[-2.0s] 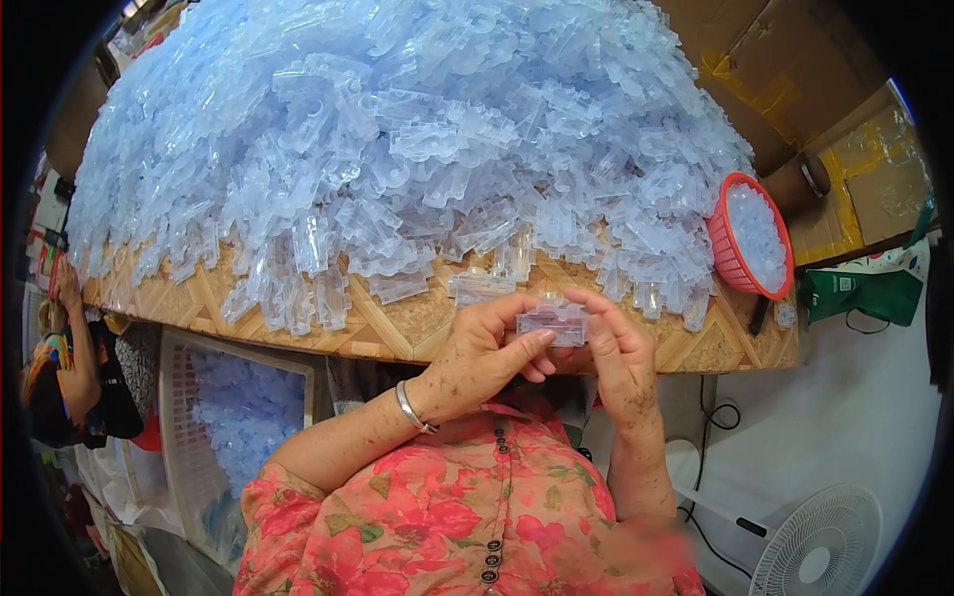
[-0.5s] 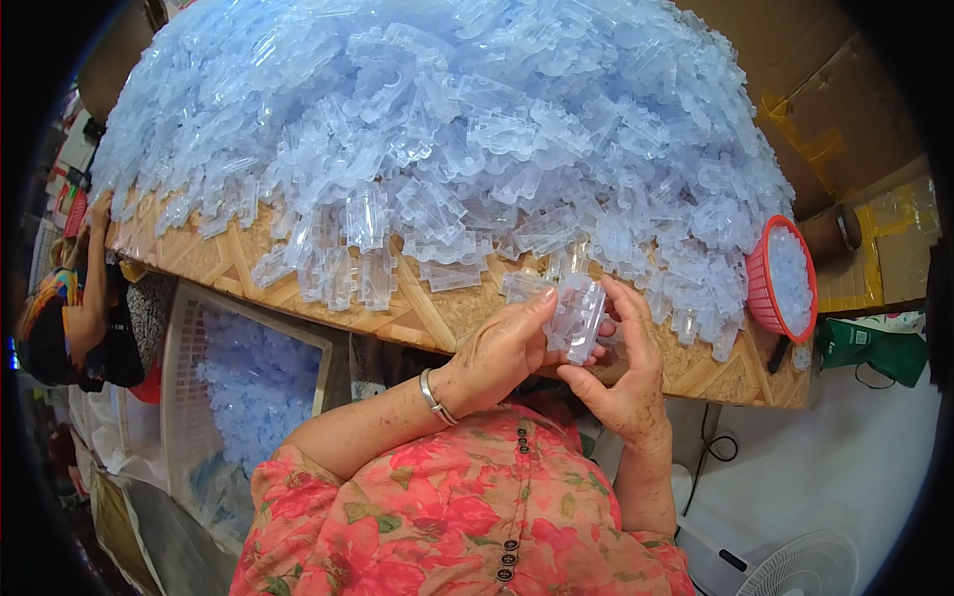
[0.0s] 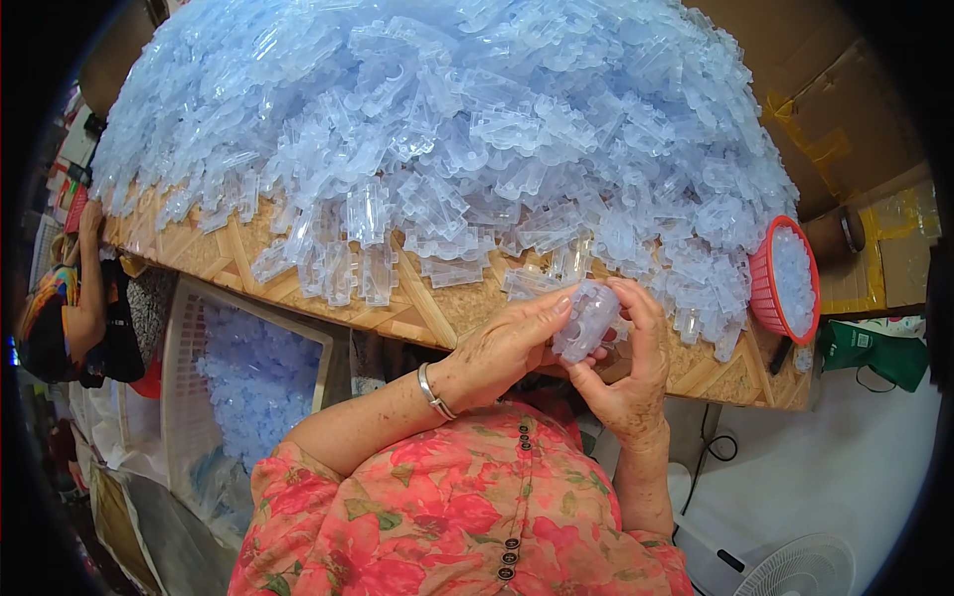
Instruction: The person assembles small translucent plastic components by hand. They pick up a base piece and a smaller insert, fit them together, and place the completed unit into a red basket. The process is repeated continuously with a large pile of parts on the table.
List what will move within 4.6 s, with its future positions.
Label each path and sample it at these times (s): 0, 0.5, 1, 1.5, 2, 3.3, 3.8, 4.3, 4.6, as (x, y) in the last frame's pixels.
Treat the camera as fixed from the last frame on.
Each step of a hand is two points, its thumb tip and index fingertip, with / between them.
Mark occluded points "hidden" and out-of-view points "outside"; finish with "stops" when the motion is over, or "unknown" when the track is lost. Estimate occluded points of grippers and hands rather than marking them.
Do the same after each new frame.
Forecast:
translucent plastic casing with round hole: (586, 322) (587, 324) (590, 326) (591, 331) (594, 330) (557, 309) (569, 341) (560, 324) (560, 322)
left hand: (565, 300)/(599, 291) (570, 313)/(597, 300) (583, 325)/(603, 297) (582, 336)/(604, 303) (576, 332)/(597, 304) (536, 334)/(538, 294) (551, 354)/(570, 315) (538, 338)/(555, 303) (537, 339)/(556, 302)
right hand: (572, 354)/(612, 285) (572, 351)/(610, 285) (567, 353)/(616, 289) (573, 358)/(607, 285) (571, 359)/(609, 284) (605, 325)/(608, 309) (569, 358)/(584, 322) (780, 290)/(794, 272) (796, 310)/(805, 309)

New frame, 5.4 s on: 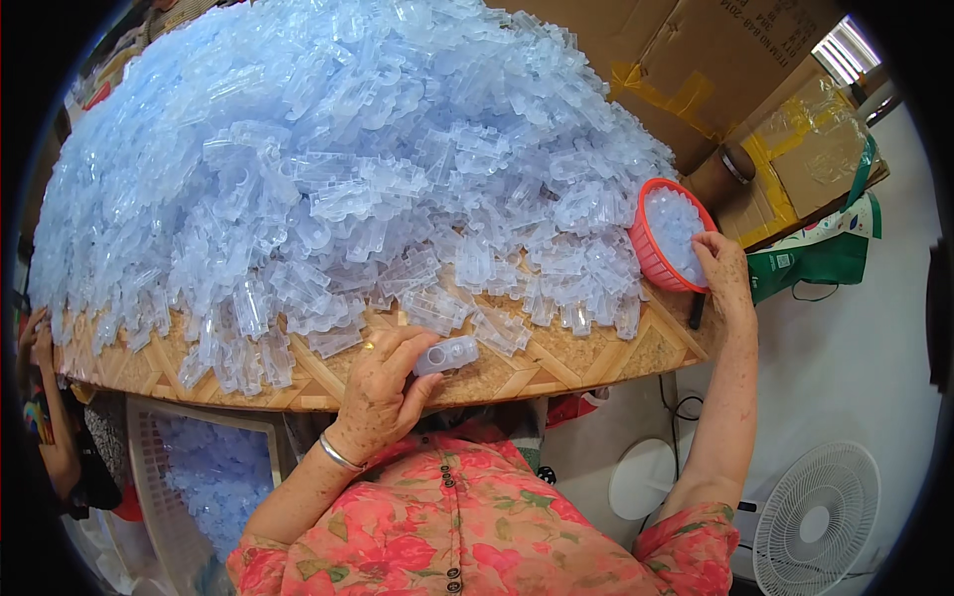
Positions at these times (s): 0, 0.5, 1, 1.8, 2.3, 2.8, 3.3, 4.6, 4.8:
translucent plastic casing with round hole: (446, 355) (448, 354) (446, 354) (451, 355) (451, 357) (419, 381) (438, 363) (444, 359) (448, 367)
small round plastic cap: hidden (701, 240) (555, 355) (441, 348) (439, 344) (437, 341) (436, 356) hidden hidden
left hand: (431, 376)/(435, 338) (434, 376)/(436, 339) (436, 377)/(435, 337) (443, 376)/(441, 339) (435, 373)/(438, 338) (409, 398)/(410, 363) (432, 383)/(431, 345) (448, 362)/(455, 347) (448, 364)/(459, 349)
right hand: (691, 251)/(694, 243) (695, 245)/(696, 239) (561, 368)/(562, 351) (455, 366)/(451, 344) (454, 359)/(455, 320) (453, 351)/(443, 334) (452, 370)/(447, 347) (452, 353)/(464, 349) (449, 358)/(459, 361)

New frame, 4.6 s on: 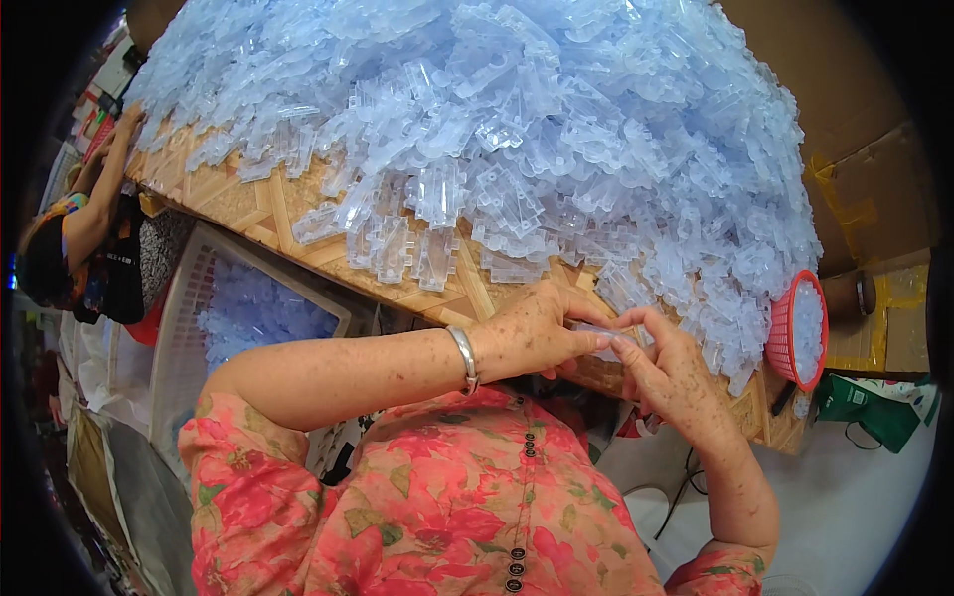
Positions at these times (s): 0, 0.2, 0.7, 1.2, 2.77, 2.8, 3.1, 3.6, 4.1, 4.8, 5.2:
translucent plastic casing with round hole: (599, 337) (596, 346) (594, 358) (605, 348) hidden hidden hidden hidden hidden hidden hidden
translucent plastic half shell: (651, 333) (651, 333) (651, 333) (651, 333) (651, 333) (651, 333) (656, 333) (628, 352) (618, 309) (615, 299) (629, 311)
translucent plastic half shell: hidden hidden hidden hidden hidden hidden hidden hidden (718, 340) (643, 346) (648, 337)
left hand: (605, 343)/(609, 330) (604, 345)/(611, 334) (601, 353)/(609, 340) (602, 332)/(612, 324) (258, 358)/(256, 317) (249, 361)/(245, 319) (473, 380)/(504, 333) (629, 347)/(632, 332) (599, 277)/(620, 290) (593, 281)/(616, 277) (611, 305)/(630, 283)
right hand: (616, 337)/(619, 336) (607, 339)/(604, 345) (601, 343)/(597, 350) (601, 342)/(598, 335) (652, 372)/(672, 357) (656, 369)/(677, 354) (642, 366)/(660, 351) (642, 378)/(670, 359) (709, 350)/(724, 333) (630, 382)/(662, 316) (614, 366)/(672, 309)

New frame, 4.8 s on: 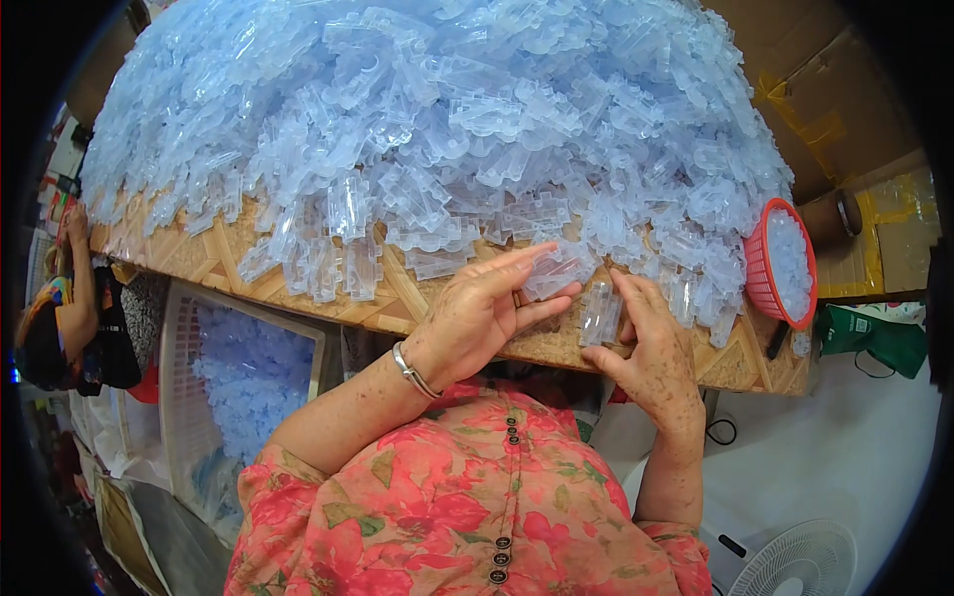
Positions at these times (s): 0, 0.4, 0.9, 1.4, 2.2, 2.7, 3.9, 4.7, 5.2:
translucent plastic half shell: (555, 271) (569, 281) (582, 295) (579, 295) (583, 301) (584, 298) (590, 305) (570, 305) (570, 304)
translucent plastic half shell: (601, 313) (599, 304) (593, 304) (590, 304) (592, 309) (591, 305) (592, 313) (569, 312) (570, 309)
left hand: (523, 257)/(555, 247) (543, 279)/(569, 250) (561, 305)/(586, 263) (558, 306)/(583, 266) (563, 310)/(589, 269) (562, 313)/(585, 269) (571, 340)/(587, 286) (548, 321)/(570, 287) (549, 320)/(571, 283)
right hand: (595, 353)/(616, 278) (567, 341)/(620, 269) (555, 336)/(620, 269) (552, 332)/(615, 266) (554, 330)/(622, 275) (550, 330)/(618, 271) (550, 332)/(623, 280) (757, 275)/(770, 256) (794, 283)/(801, 276)

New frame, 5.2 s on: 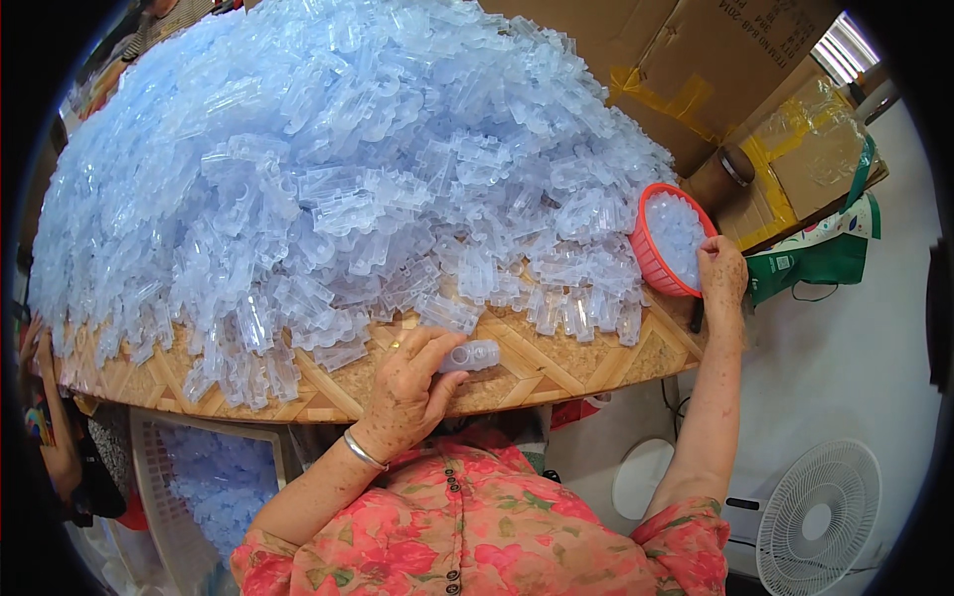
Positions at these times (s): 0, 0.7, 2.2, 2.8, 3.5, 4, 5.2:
small round plastic cap: hidden (707, 235) (462, 352) (466, 353) hidden hidden hidden
left hand: (456, 374)/(462, 337) (457, 376)/(460, 337) (457, 373)/(460, 343) (462, 373)/(464, 341) (469, 374)/(468, 340) (484, 359)/(493, 342) (480, 385)/(490, 343)
right hand: (700, 252)/(706, 243) (706, 234)/(705, 228) (472, 367)/(470, 347) (478, 369)/(473, 346) (483, 359)/(486, 325) (488, 350)/(497, 350) (492, 345)/(491, 348)

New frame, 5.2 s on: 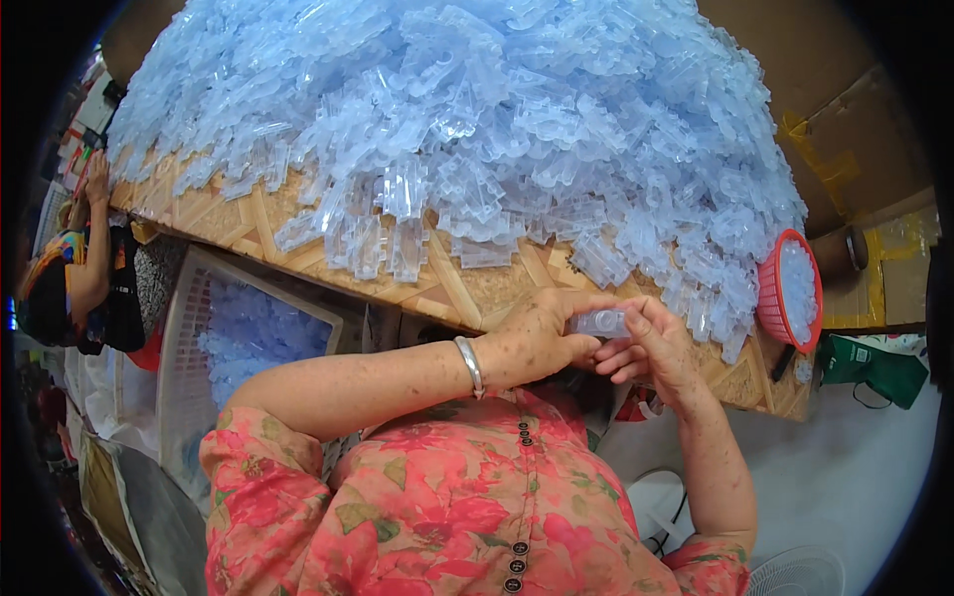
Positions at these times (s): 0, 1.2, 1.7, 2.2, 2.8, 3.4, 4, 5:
translucent plastic half shell: (599, 264) (603, 293) (600, 308) (605, 304) (625, 316) (600, 299) (591, 290) (589, 300)
translucent plastic half shell: hidden hidden hidden hidden hidden (640, 259) (661, 318) (621, 326)
left hand: (599, 342)/(621, 306) (575, 317)/(584, 249) (583, 330)/(600, 284) (594, 317)/(580, 280) (601, 329)/(611, 291) (584, 317)/(589, 280) (573, 304)/(577, 270) (571, 302)/(564, 284)
right hand: (623, 309)/(612, 313) (610, 311)/(622, 291) (611, 316)/(614, 281) (625, 320)/(616, 287) (648, 326)/(642, 301) (633, 271)/(641, 245) (681, 323)/(674, 297) (596, 351)/(641, 300)

